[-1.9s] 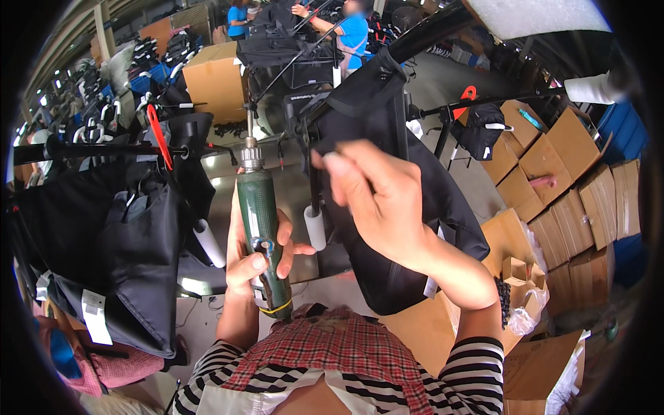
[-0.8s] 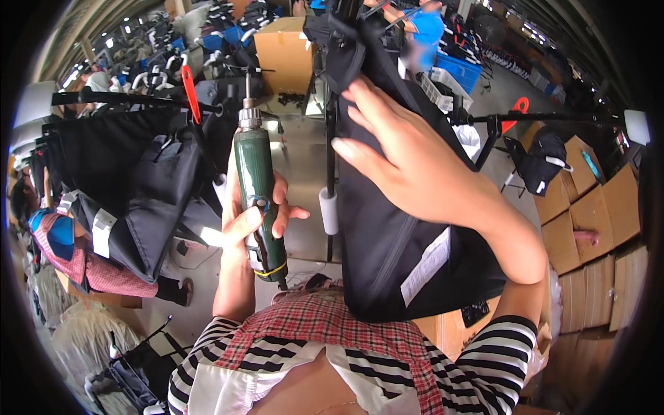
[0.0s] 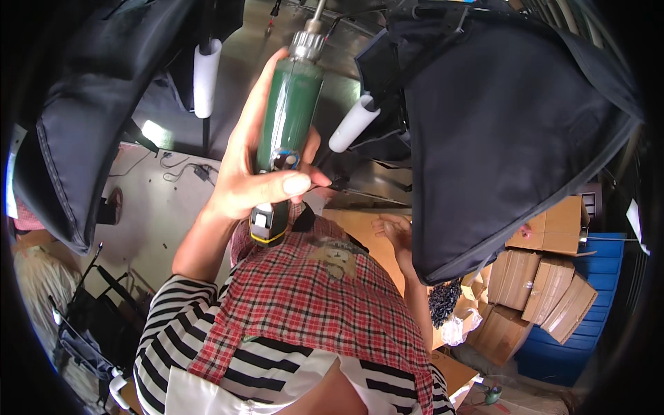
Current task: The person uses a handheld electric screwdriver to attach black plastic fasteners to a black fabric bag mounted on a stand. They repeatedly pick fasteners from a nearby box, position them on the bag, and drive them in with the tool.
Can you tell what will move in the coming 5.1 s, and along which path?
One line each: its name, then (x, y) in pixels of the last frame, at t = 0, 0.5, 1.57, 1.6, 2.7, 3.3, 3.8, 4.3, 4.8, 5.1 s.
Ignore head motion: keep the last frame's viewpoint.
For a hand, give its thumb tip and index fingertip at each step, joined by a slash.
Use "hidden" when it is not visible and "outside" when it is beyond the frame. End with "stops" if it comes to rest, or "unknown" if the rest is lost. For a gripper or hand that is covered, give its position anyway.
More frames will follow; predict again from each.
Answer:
green electric screwdriver: (286, 130) (264, 143) (273, 127) (274, 127) (298, 143) stops
black strap with buckle: hidden (341, 186) (330, 250) (330, 252) (334, 245) (308, 234) (305, 199) (309, 201) (320, 211) (321, 207)
left hand: (309, 180)/(284, 58) (287, 161)/(258, 107) (281, 121)/(259, 104) (282, 119)/(260, 103) (342, 292)/(357, 276) (347, 270)/(354, 259) (321, 246)/(321, 239) (359, 262)/(363, 254) (371, 265)/(373, 258) (367, 258)/(381, 251)
right hand: (385, 225)/(379, 218) (335, 189)/(346, 188) (342, 260)/(339, 262) (342, 263)/(339, 264) (364, 278)/(361, 276) (345, 278)/(372, 249) (374, 256)/(378, 251) (364, 259)/(366, 242) (361, 253)/(368, 240) (364, 252)/(365, 243)

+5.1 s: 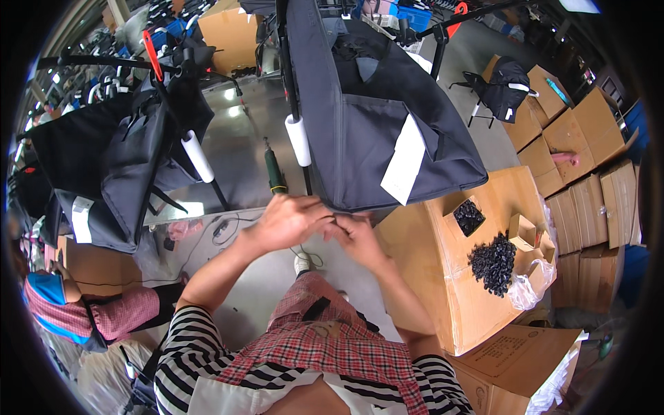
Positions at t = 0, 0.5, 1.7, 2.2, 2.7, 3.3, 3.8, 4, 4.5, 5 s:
green electric screwdriver: (274, 170) (274, 170) (274, 170) (274, 170) (274, 170) (282, 175) (250, 152) (235, 150) (217, 94) (229, 11)
black stroller with canopy and white tag: (379, 109) (379, 109) (350, 39) (365, 72) (321, 64) (312, 49) (333, 48) (338, 39) (359, 26) (361, 23)
black strap with buckle: (334, 221) (352, 223) (349, 117) (302, 168) stops
left hand: (322, 223)/(330, 213) (338, 189)/(343, 154) (317, 64)/(314, 51) (286, 107)/(286, 100) (248, 83)/(242, 72) (288, 169)/(271, 168) (242, 140)/(253, 139) (220, 134)/(237, 130) (203, 113)/(220, 69) (248, 32)/(216, 3)
right hand: (330, 223)/(326, 215) (364, 179)/(360, 182) (336, 64)/(329, 61) (363, 194)/(350, 172) (271, 89)/(267, 82) (292, 56)/(294, 49) outside outside (270, 5)/outside outside

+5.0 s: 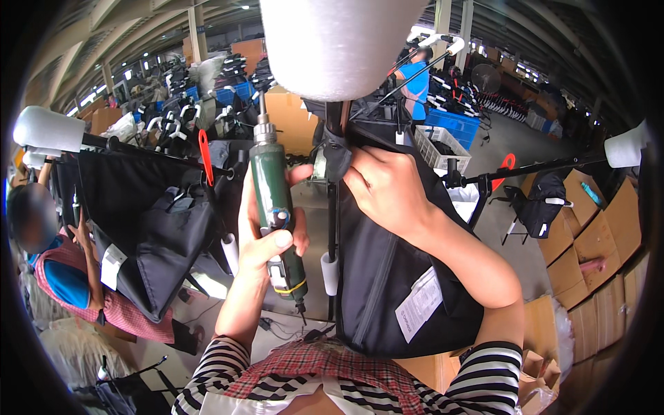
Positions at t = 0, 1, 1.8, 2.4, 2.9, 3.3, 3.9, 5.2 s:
green electric screwdriver: (275, 207) (270, 221) (313, 268) (289, 287) (292, 339) (287, 329) (273, 302) (310, 275)
black stroller with canopy and white tag: (399, 239) (377, 241) (382, 241) (384, 247) (392, 234) (356, 260) (353, 207) (353, 207)
black strap with buckle: (324, 313) (324, 313) (324, 313) (324, 313) (324, 313) (324, 313) (324, 313) (429, 291)
left hand: (291, 233)/(269, 154) (305, 269)/(281, 167) (341, 313)/(314, 218) (267, 301)/(313, 241) (304, 354)/(301, 320) (296, 346)/(293, 312) (265, 352)/(289, 272) (276, 295)/(322, 211)
right hand: (345, 168)/(347, 163) (342, 162)/(348, 150) (358, 166)/(344, 143) (367, 192)/(363, 144) (443, 216)/(476, 193) (419, 244)/(428, 224) (364, 308)/(363, 300) (519, 314)/(514, 305)

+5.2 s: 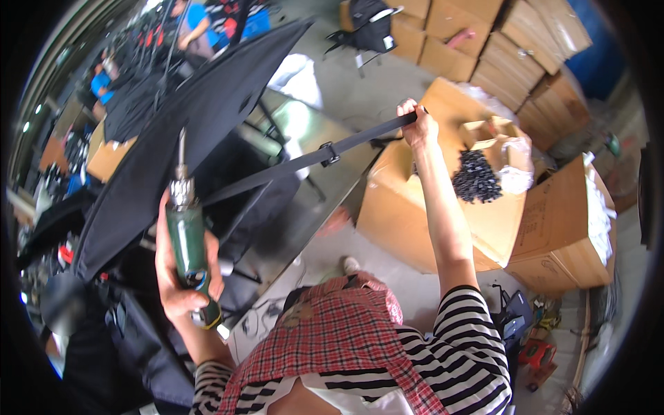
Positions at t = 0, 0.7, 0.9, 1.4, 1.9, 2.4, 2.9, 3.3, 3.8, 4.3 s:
green electric screwdriver: (191, 249) (179, 233) (182, 232) (186, 231) (182, 224) (182, 220) (184, 223) (193, 217) (205, 239) (208, 247)
black stroller with canopy and white tag: (197, 176) (197, 176) (197, 176) (197, 176) (197, 176) (197, 176) (197, 176) (182, 155) (194, 163) (199, 156)
black strap with buckle: (328, 155) (343, 165) (285, 216) (221, 190) (227, 195) (233, 176) (244, 191) (245, 178) (251, 163) (249, 122)
left hand: (207, 295)/(169, 192) (196, 277)/(162, 184) (200, 279)/(162, 181) (209, 285)/(168, 182) (205, 284)/(168, 174) (205, 270)/(168, 167) (205, 266)/(167, 168) (218, 270)/(186, 169) (242, 288)/(180, 194) (250, 292)/(170, 210)
right hand: (422, 104)/(410, 101) (518, 84)/(511, 79) (418, 46)/(402, 53) (222, 121)/(234, 127) (230, 101)/(245, 115) (248, 103)/(255, 108) (240, 101)/(251, 103) (264, 104)/(273, 89) (257, 116)/(261, 119) (232, 123)/(232, 116)

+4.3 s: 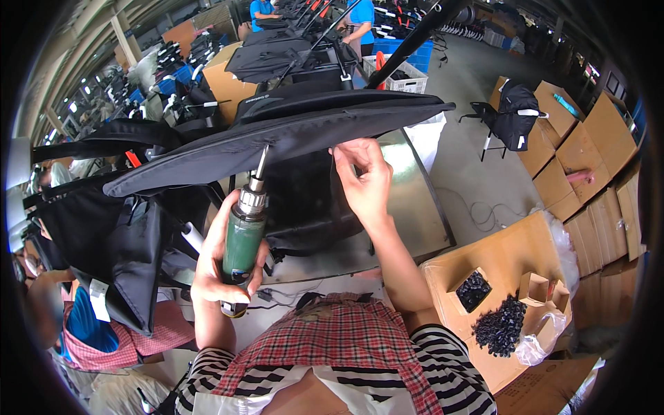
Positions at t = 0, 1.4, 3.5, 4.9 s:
green electric screwdriver: (243, 245) (246, 238) (270, 323) (278, 322)
black stroller with canopy and white tag: (290, 161) (293, 155) (205, 198) (200, 212)
left hand: (248, 301)/(234, 190) (246, 291)/(241, 184) (277, 315)/(274, 308) (290, 311)/(295, 308)
right hand: (339, 151)/(342, 144) (348, 143)/(360, 138) (273, 155)/(271, 152) (265, 164)/(261, 167)

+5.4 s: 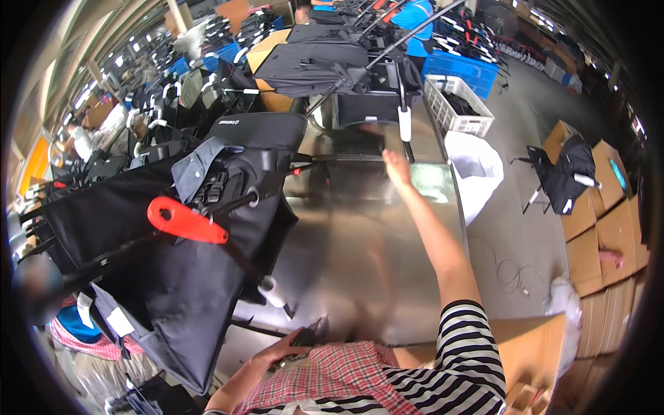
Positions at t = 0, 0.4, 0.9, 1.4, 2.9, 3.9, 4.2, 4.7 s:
green electric screwdriver: (301, 340) (305, 341) (310, 332) (294, 348) (290, 386) (291, 381) (299, 380) (311, 396)
black stroller with canopy and white tag: (192, 228) (192, 228) (192, 228) (192, 228) (184, 256) (150, 237) stops
black stroller frame with fabric seat: (337, 78) (334, 71) (346, 83) (377, 158) (368, 273) (401, 241) (406, 260) (406, 260)
left hand: (310, 350)/(305, 329) (316, 349)/(305, 333) (322, 339)/(314, 320) (308, 354)/(312, 334) (301, 395)/(303, 370) (303, 389)/(306, 368) (309, 387)/(315, 372) (324, 404)/(327, 387)
right hand: (381, 151)/(386, 162) (404, 73)/(407, 85) (367, 131)/(376, 138) (371, 241)/(387, 226) (249, 290)/(260, 252) (331, 345)/(350, 341) (406, 385)/(418, 375) (455, 395)/(455, 393)

